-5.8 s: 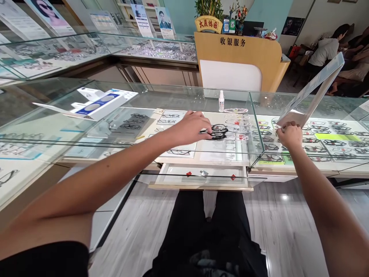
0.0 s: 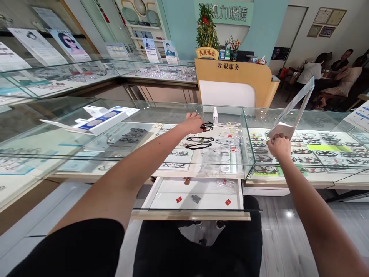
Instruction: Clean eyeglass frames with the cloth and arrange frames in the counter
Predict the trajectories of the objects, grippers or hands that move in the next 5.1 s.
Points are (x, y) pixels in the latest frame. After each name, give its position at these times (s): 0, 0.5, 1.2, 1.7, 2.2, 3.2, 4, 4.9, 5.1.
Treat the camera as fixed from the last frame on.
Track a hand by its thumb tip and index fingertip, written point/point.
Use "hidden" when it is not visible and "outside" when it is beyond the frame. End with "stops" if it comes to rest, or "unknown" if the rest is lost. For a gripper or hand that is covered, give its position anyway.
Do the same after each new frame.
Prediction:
dark eyeglass frames bunch with red accents: (206, 126) (206, 128) (204, 128) (197, 127) stops
clear pink eyeglass frame: (228, 138) (228, 138) (228, 138) (228, 138) (228, 138) hidden (221, 140) (208, 133) (208, 132)
beige cleaning cloth: hidden hidden hidden hidden (274, 132) (201, 133) (178, 132) (175, 137) (175, 137)
left hand: (203, 130)/(201, 128) (200, 133)/(202, 127) (199, 125)/(197, 127) (201, 133)/(201, 135) (202, 140)/(200, 141) (202, 128)/(203, 127) (181, 134)/(176, 126) (202, 134)/(204, 135) (203, 136)/(206, 135)
right hand: (270, 139)/(272, 139) (270, 139)/(272, 139) (270, 139)/(273, 138) (272, 137)/(275, 137) (274, 132)/(272, 133) (218, 126)/(213, 131) (217, 127)/(220, 146) (207, 135)/(199, 136) (207, 133)/(201, 136)

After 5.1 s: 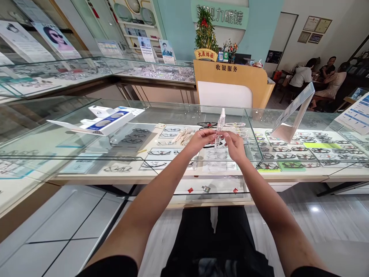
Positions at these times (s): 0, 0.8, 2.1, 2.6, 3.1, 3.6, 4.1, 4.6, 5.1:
clear pink eyeglass frame: (220, 132) (221, 133) (242, 123) (253, 120) (247, 124) (226, 135) (219, 141) (222, 134) (224, 133)
small white spray bottle: (223, 116) (223, 116) (223, 116) (221, 115) (214, 108) (200, 135) (200, 141) (199, 139) (181, 130)
left hand: (218, 135)/(218, 134) (220, 132)/(217, 133) (216, 132)/(218, 125) (225, 120)/(221, 109) (221, 108)/(218, 105) (196, 116)/(204, 141) (204, 130)/(202, 146) (196, 122)/(201, 144) (179, 115)/(185, 129)
right hand: (224, 132)/(214, 136) (222, 132)/(223, 134) (243, 119)/(241, 122) (256, 116)/(252, 119) (251, 122)/(247, 123) (224, 139)/(229, 141) (211, 145)/(218, 146) (218, 137)/(223, 141) (219, 136)/(225, 140)

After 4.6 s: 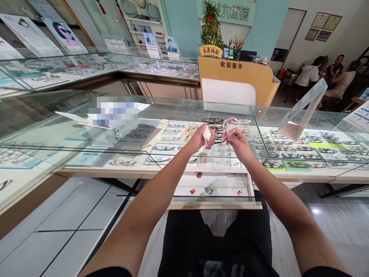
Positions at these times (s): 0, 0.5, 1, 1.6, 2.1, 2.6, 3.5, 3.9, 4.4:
clear pink eyeglass frame: (229, 129) (232, 129) (244, 124) (242, 124) (242, 125) stops
beige cleaning cloth: (189, 132) (189, 132) (189, 132) (189, 132) (194, 133) (186, 122) (222, 149) stops
small white spray bottle: (206, 133) (188, 124) (158, 123) (160, 124) stops
left hand: (204, 116)/(208, 139) (185, 110)/(190, 124) (162, 122)/(160, 121) (176, 120)/(168, 112) (193, 133)/(194, 132) (178, 108)/(176, 115) (218, 132)/(220, 136) (228, 141)/(221, 142) (228, 137)/(221, 138)
right hand: (226, 132)/(230, 137) (227, 131)/(232, 136) (235, 124)/(241, 130) (234, 126)/(240, 131) (233, 127)/(239, 132) (234, 127)/(240, 132) (229, 133)/(234, 134) stops

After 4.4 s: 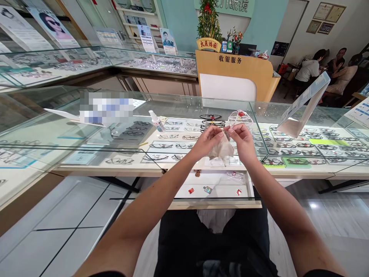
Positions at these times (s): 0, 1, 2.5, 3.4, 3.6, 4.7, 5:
clear pink eyeglass frame: (238, 121) (239, 120) (236, 121) (235, 122) (235, 121) (224, 123) (223, 122)
left hand: (226, 133)/(220, 135) (220, 127)/(214, 133) (220, 128)/(213, 136) (227, 138)/(224, 141) (227, 139)/(226, 145) (222, 129)/(216, 137) (220, 130)/(217, 140)
right hand: (227, 129)/(233, 132) (226, 128)/(232, 132) (225, 129)/(230, 133) (227, 130)/(230, 133) (226, 130)/(230, 134) (222, 132)/(220, 134) (226, 129)/(224, 131)

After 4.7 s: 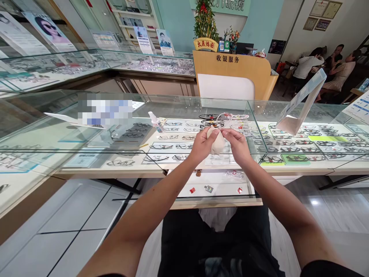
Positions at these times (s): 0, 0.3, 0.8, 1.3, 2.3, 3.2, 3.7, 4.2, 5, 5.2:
clear pink eyeglass frame: (223, 122) (221, 121) (222, 123) (223, 127) (220, 136) (219, 143) (221, 145) (220, 147) (221, 130) (223, 128)
left hand: (221, 128)/(216, 136) (219, 129)/(216, 139) (219, 129)/(215, 138) (226, 134)/(219, 139) (210, 124)/(214, 133) (218, 131)/(215, 129) (219, 134)/(217, 131) (212, 130)/(214, 137) (211, 129)/(213, 134) (215, 135)/(216, 138)
right hand: (221, 131)/(219, 133) (225, 128)/(223, 130) (219, 131)/(219, 133) (219, 131)/(219, 132) (215, 138)/(219, 143) (214, 137)/(218, 144) (216, 137)/(221, 144) (213, 144)/(219, 147) (223, 136)/(227, 138) (225, 135)/(227, 137)

